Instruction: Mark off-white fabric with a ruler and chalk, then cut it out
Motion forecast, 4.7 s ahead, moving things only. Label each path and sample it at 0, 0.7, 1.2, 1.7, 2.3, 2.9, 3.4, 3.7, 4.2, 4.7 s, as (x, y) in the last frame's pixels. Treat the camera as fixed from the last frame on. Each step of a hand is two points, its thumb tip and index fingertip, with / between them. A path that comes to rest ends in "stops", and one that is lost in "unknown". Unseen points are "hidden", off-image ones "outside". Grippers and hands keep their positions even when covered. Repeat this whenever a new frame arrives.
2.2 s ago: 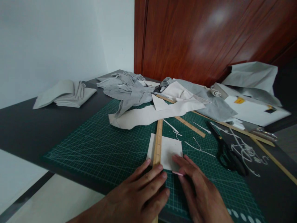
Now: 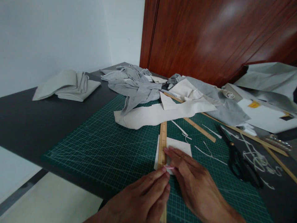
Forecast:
left hand: (163, 206)/(171, 189) (163, 207)/(166, 195) (163, 200)/(165, 189) (161, 202)/(165, 188) (157, 205)/(163, 193) (158, 204)/(162, 195) (158, 209)/(164, 194) (160, 211)/(164, 193) (161, 211)/(166, 193) (161, 207)/(165, 194)

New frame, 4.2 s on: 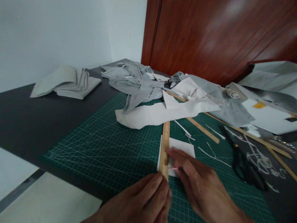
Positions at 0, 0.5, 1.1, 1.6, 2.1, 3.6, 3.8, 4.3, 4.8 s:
wooden ruler: (164, 163) (164, 163) (164, 163) (164, 163) (164, 163) (165, 168) stops
pink tailor's chalk: (174, 168) (173, 170) (173, 169) (173, 170) (173, 169) (160, 166) stops
left hand: (166, 215)/(169, 196) (165, 211)/(169, 197) (164, 214)/(168, 197) (163, 212)/(168, 198) (166, 215)/(169, 196) (163, 208)/(168, 189) (163, 206)/(168, 189) (162, 210)/(167, 191) (163, 209)/(167, 190)
right hand: (182, 169)/(168, 153) (182, 171)/(168, 153) (181, 170)/(168, 153) (181, 171)/(168, 154) (181, 171)/(168, 154) (161, 159)/(161, 172) (161, 159)/(162, 175) (162, 159)/(162, 176) (163, 160)/(160, 175)

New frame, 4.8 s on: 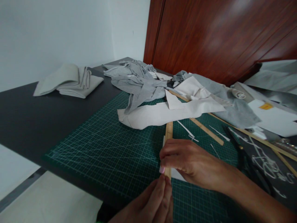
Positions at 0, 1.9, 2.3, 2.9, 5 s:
pink tailor's chalk: (163, 170) (165, 140) (165, 135) (168, 126) (162, 155)
right hand: (166, 162)/(163, 177) (170, 134)/(165, 146) (169, 129)/(165, 140) (171, 123)/(167, 129) (167, 148)/(166, 161)

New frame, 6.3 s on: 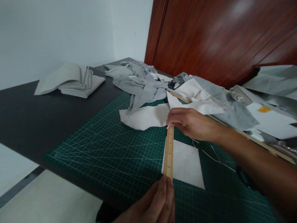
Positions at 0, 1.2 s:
pink tailor's chalk: (168, 126) (197, 145)
right hand: (173, 124)/(168, 131) (198, 144)/(196, 148)

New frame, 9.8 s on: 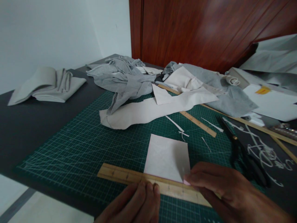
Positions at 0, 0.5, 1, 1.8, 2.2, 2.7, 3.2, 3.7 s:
wooden ruler: (157, 185) (160, 185) (164, 186) (168, 148) (149, 115) (142, 115) stops
pink tailor's chalk: (187, 182) (194, 184) (207, 158) (207, 153) stops
off-white fabric square: (167, 159) (167, 159) (167, 159) (167, 159) (167, 159) (168, 159) (170, 161) (181, 140)
black scissors: (239, 151) (239, 151) (239, 151) (239, 151) (239, 151) (241, 146) (246, 146) (270, 149)
right hand: (201, 187)/(184, 186) (200, 192)/(189, 194) (206, 159)/(202, 159) (249, 158)/(246, 154) (245, 158)/(246, 158) (234, 158)/(234, 150) (245, 162)/(239, 143) (251, 151)/(253, 139)

